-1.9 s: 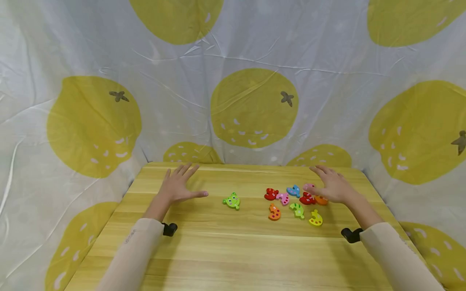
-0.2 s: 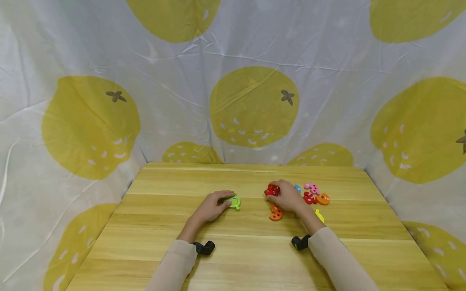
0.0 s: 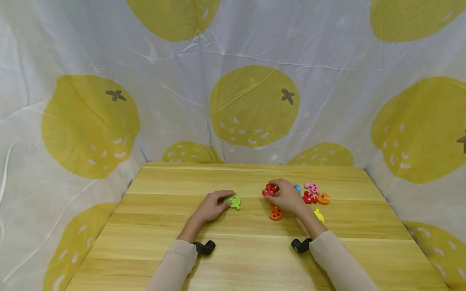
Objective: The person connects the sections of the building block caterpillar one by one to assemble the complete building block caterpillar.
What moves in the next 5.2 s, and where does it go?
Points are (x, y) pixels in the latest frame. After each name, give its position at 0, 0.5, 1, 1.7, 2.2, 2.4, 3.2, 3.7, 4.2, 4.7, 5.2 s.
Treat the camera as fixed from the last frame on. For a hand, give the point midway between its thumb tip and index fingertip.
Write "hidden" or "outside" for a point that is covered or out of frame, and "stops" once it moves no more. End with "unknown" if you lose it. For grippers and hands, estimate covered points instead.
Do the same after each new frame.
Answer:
red caterpillar block: (270, 191) (256, 201) (245, 205) (243, 207) (243, 208) (244, 209) (241, 207) (241, 209) (240, 209) (239, 209) (236, 207)
orange spotted caterpillar block: (276, 213) (276, 213) (276, 213) (276, 213) (276, 213) (276, 213) (276, 211) (264, 208) (252, 208) (249, 210) (246, 210)
right hand: (261, 191) (248, 203) (235, 207) (234, 210) (235, 210) (243, 207) (267, 212) (256, 209) (244, 209) stops

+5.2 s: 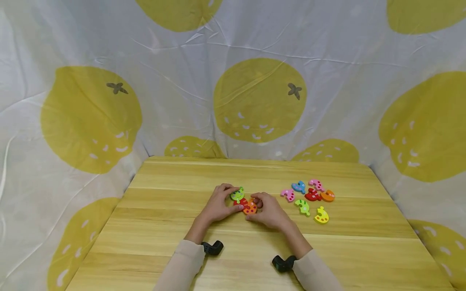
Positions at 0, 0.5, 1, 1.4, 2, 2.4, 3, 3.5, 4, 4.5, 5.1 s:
pink spotted caterpillar block: (288, 195) (288, 195) (289, 196) (288, 197) (283, 197) (267, 198) (254, 201) (253, 203) stops
right hand: (244, 207) (272, 194) (281, 196) (282, 198) (275, 197) (260, 199) (248, 203) (246, 204) (246, 206) (248, 205) (274, 201)

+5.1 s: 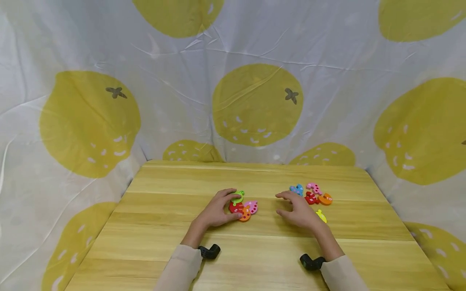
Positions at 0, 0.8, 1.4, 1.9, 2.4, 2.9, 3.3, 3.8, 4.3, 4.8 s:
green spotted caterpillar block: (301, 209) (301, 209) (291, 204) (274, 199) (261, 199) (258, 202) stops
right hand: (272, 204) (293, 210) (285, 206) (268, 201) (254, 201) (251, 204) (252, 205) (266, 198) (287, 190) (292, 188)

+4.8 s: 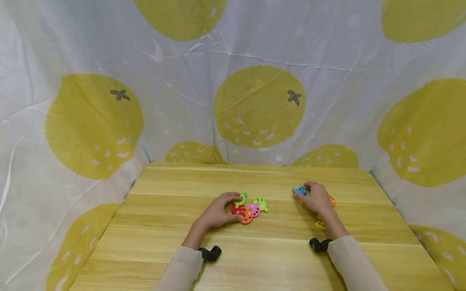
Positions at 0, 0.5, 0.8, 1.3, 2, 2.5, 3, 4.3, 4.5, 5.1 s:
blue caterpillar block: (299, 191) (299, 191) (297, 189) (283, 198) (272, 206) stops
right hand: (295, 190) (293, 189) (291, 188) (277, 198) (265, 206) (262, 207) (262, 208) (316, 219) (315, 220) (307, 217)

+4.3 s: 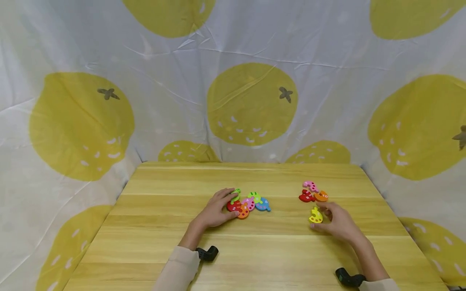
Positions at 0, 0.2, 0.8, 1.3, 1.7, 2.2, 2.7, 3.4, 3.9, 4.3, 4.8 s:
yellow caterpillar block: (316, 216) (316, 216) (307, 213) (291, 205) (280, 206) (273, 206) (271, 207) (270, 209) stops
right hand: (309, 215) (308, 216) (301, 213) (285, 205) (273, 206) (266, 206) (265, 207) (264, 209) (281, 199) (296, 195) (298, 199)

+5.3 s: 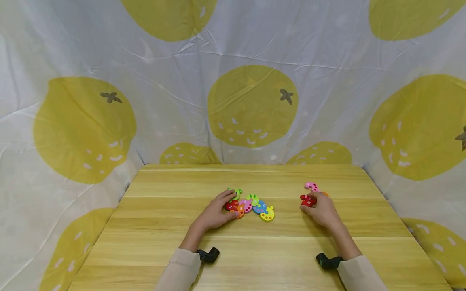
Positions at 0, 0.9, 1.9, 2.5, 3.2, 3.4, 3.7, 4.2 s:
red caterpillar block: (308, 200) (290, 198) (277, 203) stops
right hand: (300, 202) (284, 200) (271, 206) (269, 207) (289, 195) (298, 189) (307, 187) (305, 189)

